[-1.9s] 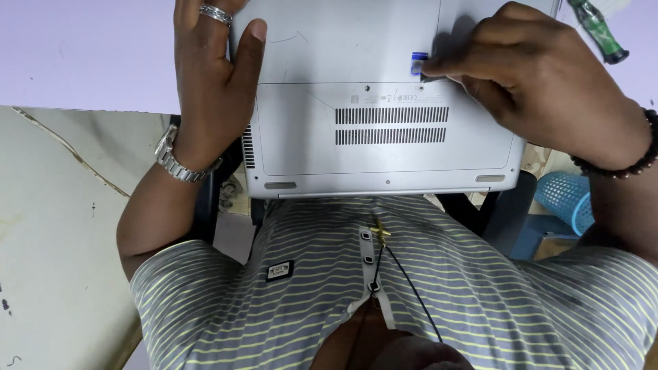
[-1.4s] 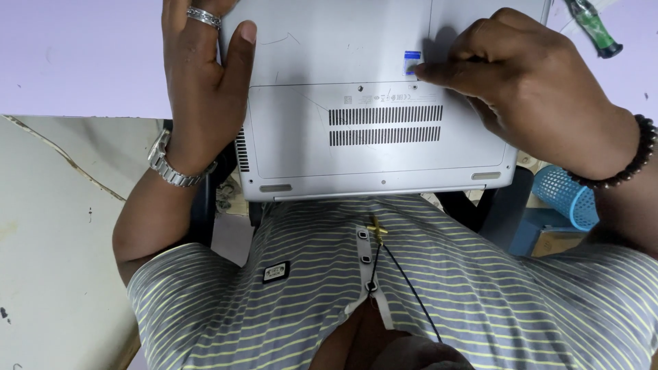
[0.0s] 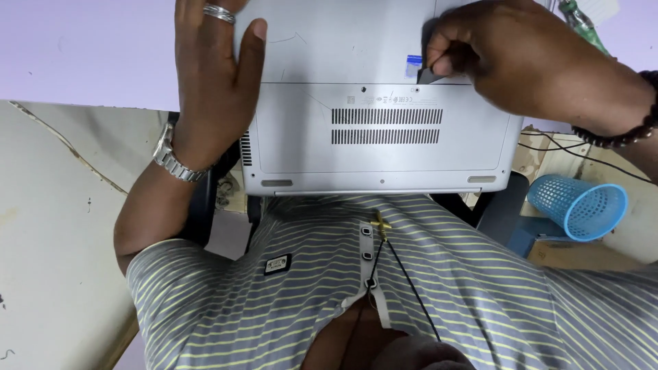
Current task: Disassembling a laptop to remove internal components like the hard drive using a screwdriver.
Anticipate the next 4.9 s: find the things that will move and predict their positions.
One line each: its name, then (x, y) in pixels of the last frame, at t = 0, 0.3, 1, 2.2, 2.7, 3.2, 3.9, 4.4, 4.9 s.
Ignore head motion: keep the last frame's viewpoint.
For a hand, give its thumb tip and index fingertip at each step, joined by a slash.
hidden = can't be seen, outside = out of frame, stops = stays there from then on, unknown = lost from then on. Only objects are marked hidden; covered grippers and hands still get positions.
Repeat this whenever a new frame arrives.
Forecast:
vented silver laptop cover panel: (382, 128) (382, 127) (372, 122) (404, 134) (393, 195) (394, 208) (393, 205) (133, 83) (16, 14)
flat metal pry tool: (427, 75) (426, 75) (453, 33) (634, 108) (566, 247) hidden hidden hidden hidden
left hand: (253, 16)/outside (376, 109)/(357, 73) (438, 98)/(383, 60) (333, 150)/(313, 110) (314, 243)/(289, 188) (307, 242)/(288, 217) (299, 264)/(275, 225) (23, 160)/outside (55, 52)/outside
right hand: (450, 65)/(432, 78) (454, 61)/(429, 72) (489, 55)/(465, 54) (613, 107)/(615, 93) (511, 233)/(562, 239) (501, 237)/(540, 266) (617, 249)/(584, 219) (617, 196)/(591, 189) (588, 92)/(615, 79)

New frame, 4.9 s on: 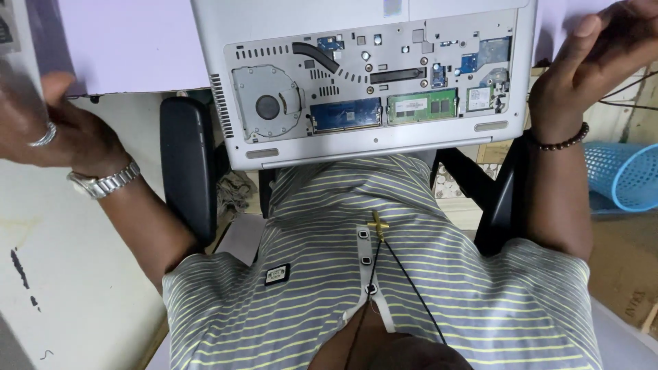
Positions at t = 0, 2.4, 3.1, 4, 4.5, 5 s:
silver laptop: (366, 35) (361, 45) (354, 49) stops
vented silver laptop cover panel: (15, 36) outside stops
green-handled screwdriver: hidden hidden (571, 19) (569, 20) (551, 39) (564, 35)
left hand: (57, 69)/outside (297, 152)/(291, 124) (400, 177)/(409, 169) stops

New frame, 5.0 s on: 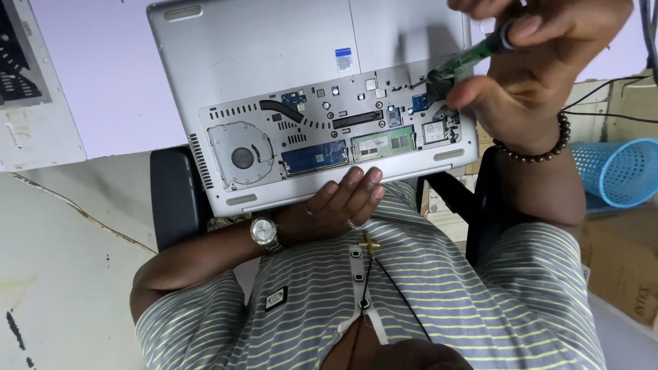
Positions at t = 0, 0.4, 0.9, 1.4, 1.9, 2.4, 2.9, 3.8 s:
green-handled screwdriver: (479, 68) (487, 64) (490, 77) (482, 82) (481, 63) (502, 58) (468, 74) (474, 70)
left hand: (379, 196)/(381, 188) (378, 220)/(380, 208) (352, 146)/(379, 115) (374, 160)/(379, 118) (362, 146)/(369, 129) (387, 89)/(386, 93) (390, 79)/(400, 74) (391, 80)/(397, 87)

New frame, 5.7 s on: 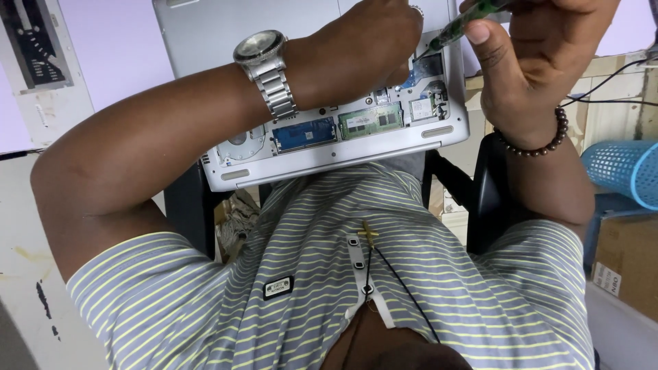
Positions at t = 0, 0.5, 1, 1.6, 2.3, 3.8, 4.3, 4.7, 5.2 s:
green-handled screwdriver: (471, 14) (469, 15) (466, 16) (464, 17) (469, 23) (454, 23) (430, 61) (416, 69) (409, 63)
left hand: (404, 63)/(385, 68) (412, 72)/(392, 76) (400, 55)/(384, 66) (400, 59)/(380, 65) (386, 39)/(382, 60) (383, 50)/(384, 69) (344, 83)/(371, 51) (357, 78)/(363, 62) (350, 80)/(367, 62)

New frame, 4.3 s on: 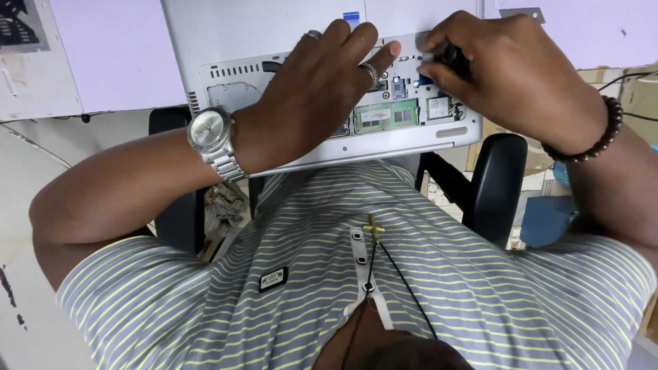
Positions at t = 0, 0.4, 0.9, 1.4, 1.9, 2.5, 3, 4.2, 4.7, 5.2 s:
green-handled screwdriver: (448, 58) (431, 64) (424, 57) (421, 59) (423, 59) (503, 18) (506, 50) (497, 35) (502, 53) hidden
left hand: (356, 73)/(389, 41) (372, 69)/(381, 52) (364, 71)/(385, 53) (362, 69)/(390, 50) (365, 70)/(390, 46) (373, 70)/(392, 52) (392, 113)/(412, 55) (394, 113)/(407, 63) (394, 117)/(407, 69) (426, 39)/(406, 62)
right hand: (426, 70)/(428, 37) (428, 58)/(436, 51) (417, 68)/(427, 49) (417, 69)/(431, 58) (425, 72)/(434, 48) (473, 39)/(465, 10) (504, 51)/(568, 37) (501, 51)/(544, 37) (499, 81)/(572, 43) unknown

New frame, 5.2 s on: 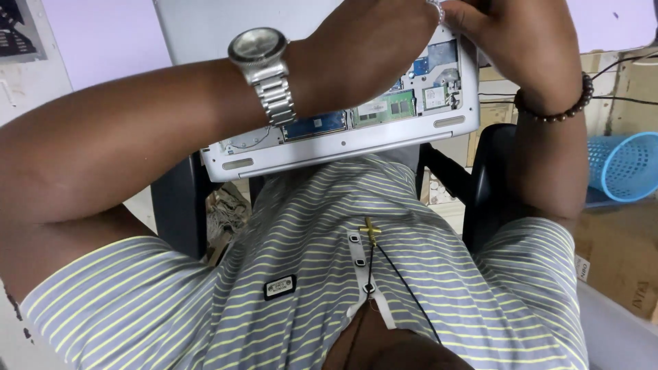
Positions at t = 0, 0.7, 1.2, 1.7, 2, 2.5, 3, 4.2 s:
green-handled screwdriver: hidden hidden outside outside outside hidden hidden (455, 52)
left hand: (418, 31)/(400, 55) (412, 44)/(406, 62) (413, 39)/(435, 61) (409, 35)/(409, 61) (400, 48)/(404, 69) (403, 42)/(405, 67) (418, 37)/(423, 22) (387, 47)/(361, 8)

